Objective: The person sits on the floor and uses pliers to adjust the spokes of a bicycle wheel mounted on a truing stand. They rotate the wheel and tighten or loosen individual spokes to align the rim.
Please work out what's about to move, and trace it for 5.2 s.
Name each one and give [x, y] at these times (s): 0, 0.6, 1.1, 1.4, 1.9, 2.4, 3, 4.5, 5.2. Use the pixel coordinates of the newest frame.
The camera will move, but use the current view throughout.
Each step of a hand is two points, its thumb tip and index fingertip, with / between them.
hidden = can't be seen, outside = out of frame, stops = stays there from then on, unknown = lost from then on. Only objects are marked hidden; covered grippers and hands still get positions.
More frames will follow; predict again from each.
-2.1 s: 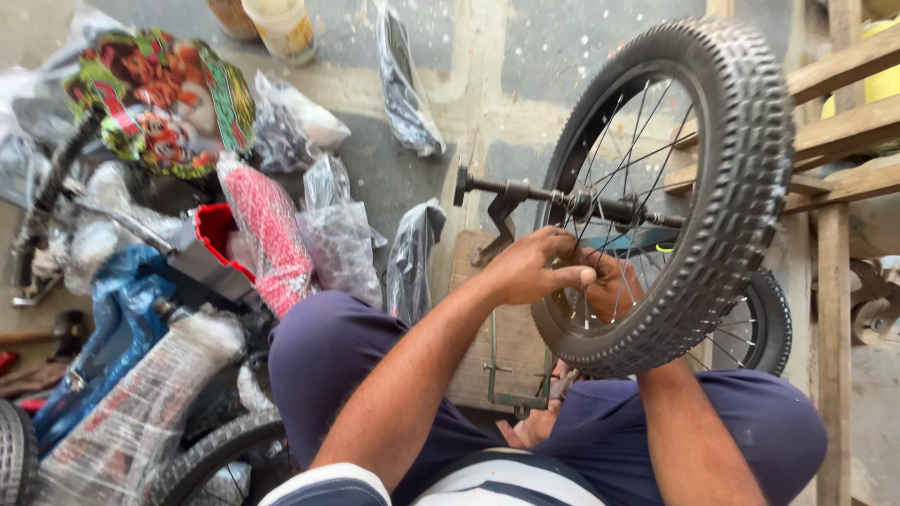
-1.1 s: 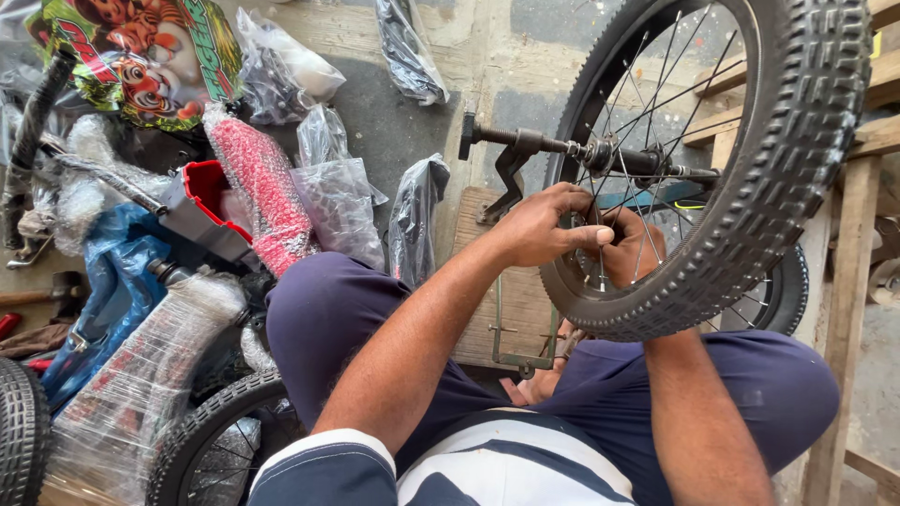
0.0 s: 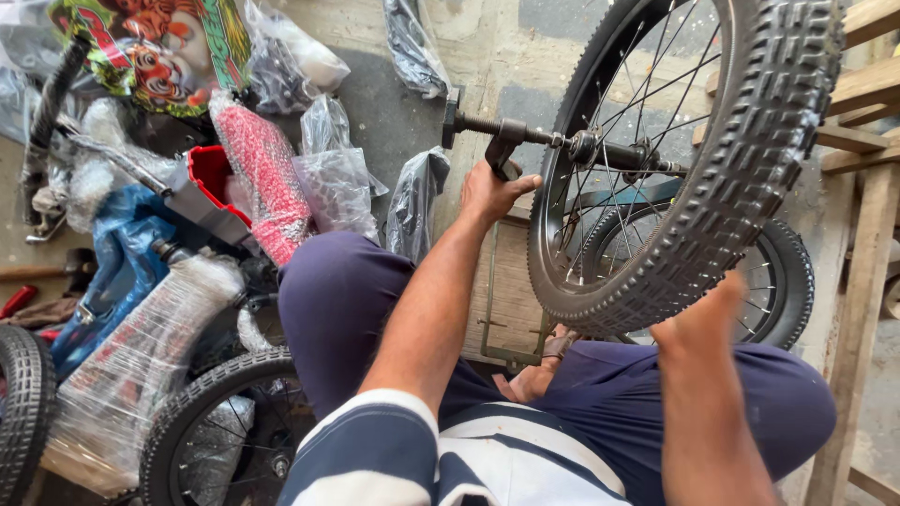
small round metal spoke wrench: hidden hidden [738, 307] [716, 321] hidden hidden hidden hidden [597, 241]
left hand: [540, 184]/[515, 177] [543, 182]/[513, 172] [545, 179]/[515, 172] [544, 180]/[514, 174] [544, 180]/[514, 179] [546, 179]/[514, 176] [547, 180]/[517, 179] [545, 180]/[515, 171] [549, 241]/[533, 232]
right hand: [703, 234]/[686, 231] [571, 329]/[566, 315] [695, 274]/[704, 261] [648, 316]/[695, 256] [546, 315]/[551, 309] [542, 323]/[555, 316] [539, 330]/[554, 309] [552, 329]/[566, 309] [597, 239]/[595, 224]

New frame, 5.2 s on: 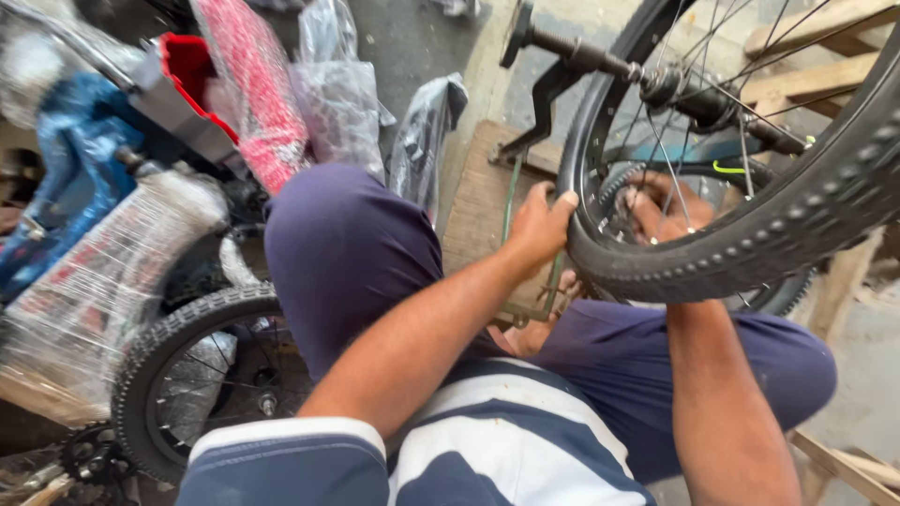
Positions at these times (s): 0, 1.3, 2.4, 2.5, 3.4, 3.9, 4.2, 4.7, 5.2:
black spoked bicycle wheel with knobby tire: [731, 119] [742, 121] [751, 124] [755, 128] [772, 115] [767, 119] [765, 116] [761, 121] [755, 126]
small round metal spoke wrench: [627, 201] [601, 212] [612, 210] [612, 212] [656, 202] [613, 195] [615, 187] [605, 191] [607, 190]
right hand: [628, 199]/[627, 182] [604, 204]/[604, 200] [608, 229]/[629, 198] [597, 228]/[639, 216] [662, 199]/[664, 181] [621, 193]/[625, 179] [612, 201]/[619, 176] [612, 196]/[609, 181] [605, 198]/[617, 171]

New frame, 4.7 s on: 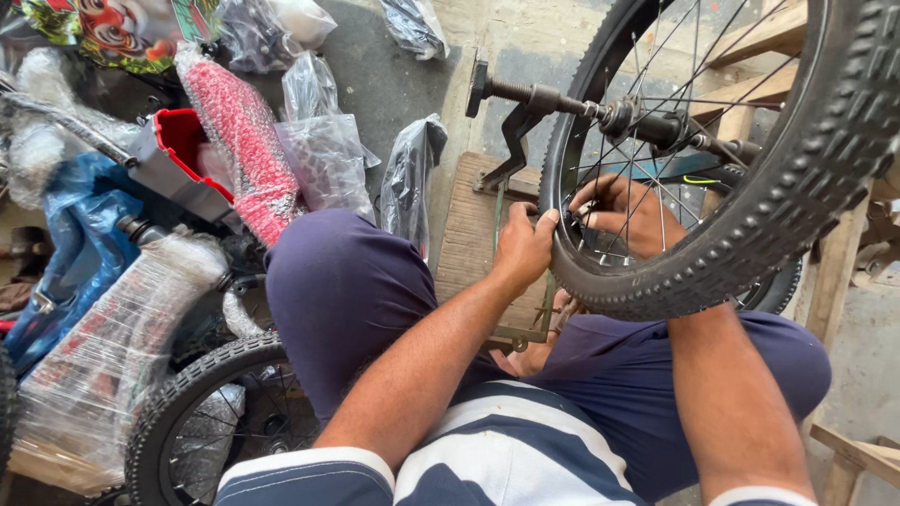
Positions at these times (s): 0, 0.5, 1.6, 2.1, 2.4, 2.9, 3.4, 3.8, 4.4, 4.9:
small round metal spoke wrench: [581, 209] [582, 208] [580, 206] [588, 207] [590, 208] [588, 207] [583, 214] [583, 205] [611, 200] [699, 311]
left hand: [554, 210]/[532, 207] [552, 211]/[532, 209] [551, 213]/[532, 206] [554, 213]/[534, 206] [553, 212]/[535, 206] [552, 210]/[533, 205] [553, 208]/[532, 202] [552, 209]/[533, 203] [549, 208]/[521, 197] [547, 152]/[513, 143]
right hand: [588, 214]/[583, 199] [581, 216]/[590, 189] [584, 216]/[577, 200] [600, 208]/[593, 191] [597, 210]/[599, 194] [593, 209]/[598, 191] [588, 208]/[599, 200] [584, 210]/[590, 187] [623, 193]/[617, 188] [631, 298]/[659, 265]

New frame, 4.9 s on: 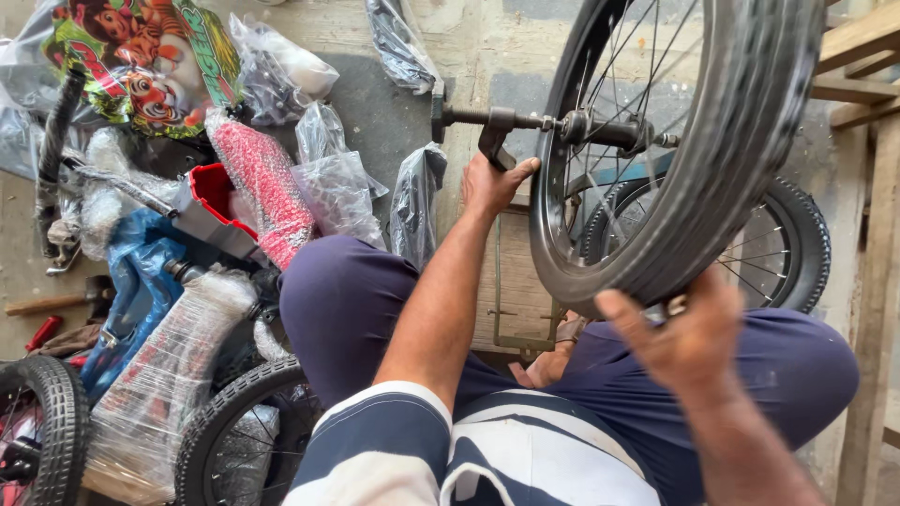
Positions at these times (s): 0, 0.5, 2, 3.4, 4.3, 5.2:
small round metal spoke wrench: [672, 306] hidden hidden hidden [598, 233] [566, 194]
left hand: [539, 164]/[508, 158] [540, 165]/[499, 135] [541, 164]/[509, 143] [543, 163]/[510, 149] [544, 216]/[539, 223] [544, 212]/[540, 225]
right hand: [604, 297]/[633, 264] [588, 308]/[588, 299] [543, 315]/[559, 307] [534, 316]/[561, 302] [596, 221]/[594, 210] [566, 186]/[571, 179]

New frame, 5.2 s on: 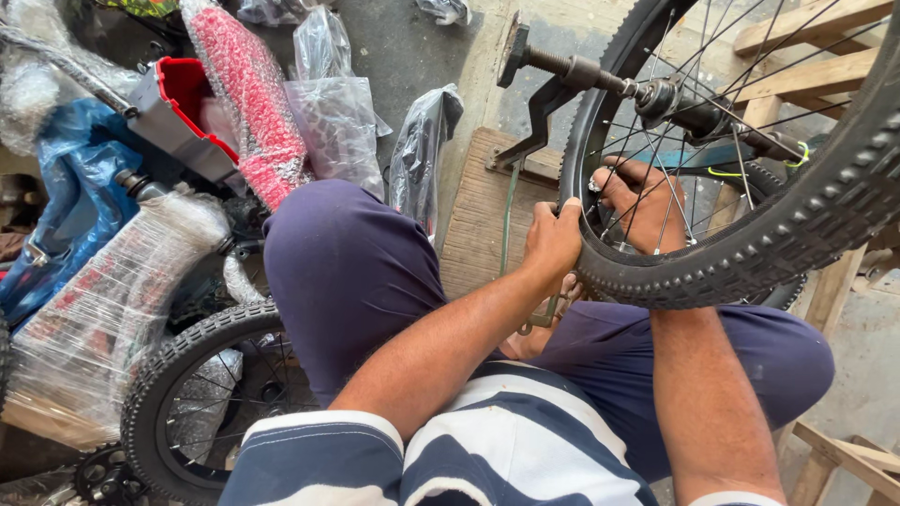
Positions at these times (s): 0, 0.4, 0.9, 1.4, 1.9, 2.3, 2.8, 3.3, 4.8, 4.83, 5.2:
black spoked bicycle wheel with knobby tire: [734, 126] [739, 117] [754, 114] [752, 117] [748, 114] stops
small round metal spoke wrench: [598, 183] [634, 176] [638, 184] [632, 186] [620, 189] [613, 174] [601, 175] [607, 157] [603, 191] [604, 192] [604, 178]
left hand: [572, 199]/[558, 210] [574, 198]/[558, 207] [577, 198]/[561, 206] [576, 197]/[561, 206] [575, 196]/[561, 205] [575, 196]/[560, 205] [573, 194]/[560, 205] [572, 193]/[557, 204] [575, 181]/[556, 181] stops
right hand: [601, 175]/[605, 166] [632, 178]/[629, 161] [631, 181]/[631, 166] [628, 183]/[632, 168] [625, 176]/[625, 168] [619, 172]/[616, 154] [601, 170]/[613, 159] [611, 170]/[615, 146] [611, 183]/[621, 168] [609, 183]/[620, 170] [597, 189]/[608, 167]

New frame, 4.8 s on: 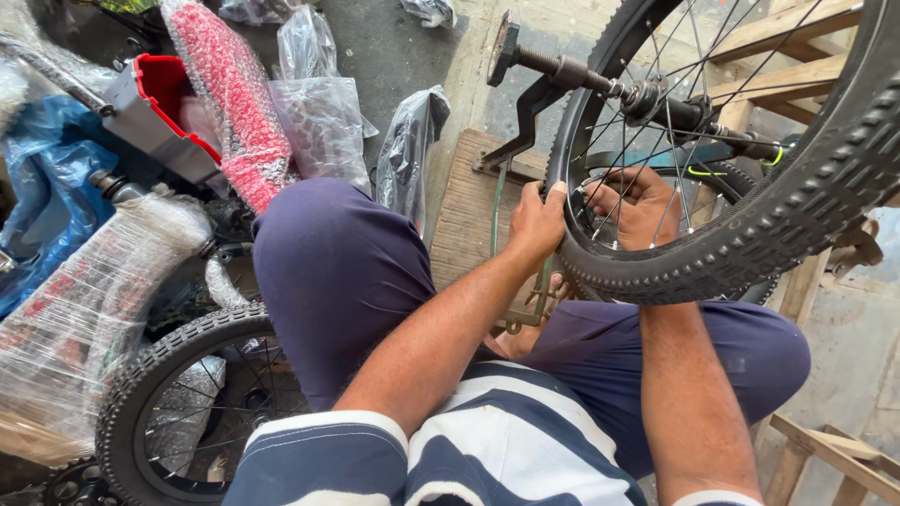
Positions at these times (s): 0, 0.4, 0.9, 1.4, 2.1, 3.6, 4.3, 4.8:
black spoked bicycle wheel with knobby tire: [723, 124] [720, 122] [719, 121] [717, 121] [718, 129] [707, 138] [720, 140] [691, 141]
small round metal spoke wrench: [588, 194] [589, 180] [592, 181] [594, 177] [584, 184] [710, 286] hidden hidden
left hand: [560, 184]/[542, 185] [560, 185]/[544, 187] [559, 183]/[542, 185] [558, 185]/[541, 186] [555, 189]/[539, 190] [552, 142]/[517, 135] stops
right hand: [593, 185]/[603, 173] [582, 190]/[592, 170] [589, 192]/[600, 170] [590, 190]/[594, 164] [590, 191]/[592, 170] [682, 260]/[680, 254] [574, 292]/[587, 279] [551, 298]/[561, 293]

